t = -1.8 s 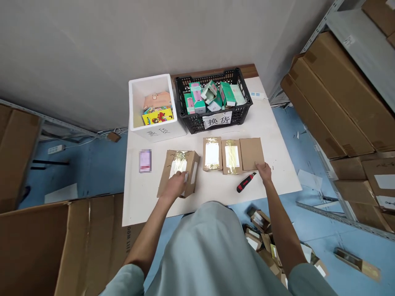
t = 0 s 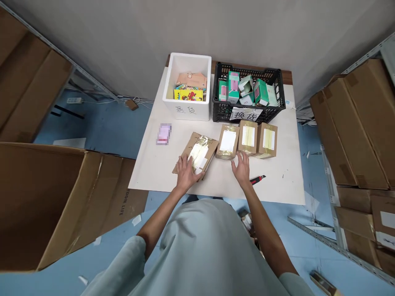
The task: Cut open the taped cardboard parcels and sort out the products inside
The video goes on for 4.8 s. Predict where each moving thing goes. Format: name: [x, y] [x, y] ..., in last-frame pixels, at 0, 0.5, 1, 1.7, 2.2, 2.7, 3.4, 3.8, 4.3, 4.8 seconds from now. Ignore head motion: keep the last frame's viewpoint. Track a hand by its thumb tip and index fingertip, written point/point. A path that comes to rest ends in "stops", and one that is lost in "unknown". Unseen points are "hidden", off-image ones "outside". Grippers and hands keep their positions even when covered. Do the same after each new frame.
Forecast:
large taped cardboard parcel: [197, 155] [172, 169] [166, 174] [177, 171] [174, 169] [172, 175] [175, 171] [185, 174] [186, 174] [173, 171]
left hand: [203, 172]/[192, 156] [169, 185]/[149, 168] [156, 182]/[147, 167] [160, 189]/[160, 175] [159, 185]/[162, 177] [159, 177]/[163, 166] [161, 178]/[164, 167] [181, 199]/[187, 178] [188, 200]/[194, 179] [160, 175]/[165, 167]
right hand: [233, 160]/[235, 152] [207, 174]/[208, 166] [196, 187]/[200, 181] [203, 190]/[206, 186] [195, 190]/[198, 188] [201, 181]/[206, 175] [205, 181]/[208, 176] [221, 182]/[224, 180] [221, 180]/[221, 181] [200, 180]/[201, 177]

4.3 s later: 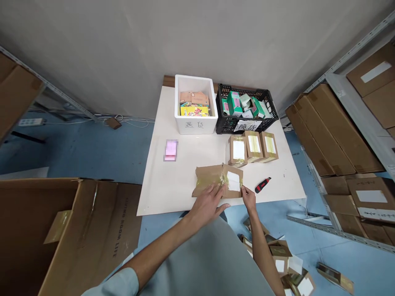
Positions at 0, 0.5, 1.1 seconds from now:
large taped cardboard parcel: [218, 181] [205, 181] [190, 176]
left hand: [229, 204]/[227, 184] [188, 188]/[187, 180] [164, 182]/[165, 184]
right hand: [242, 184]/[239, 186] [226, 186]/[223, 184] [187, 188]/[188, 179]

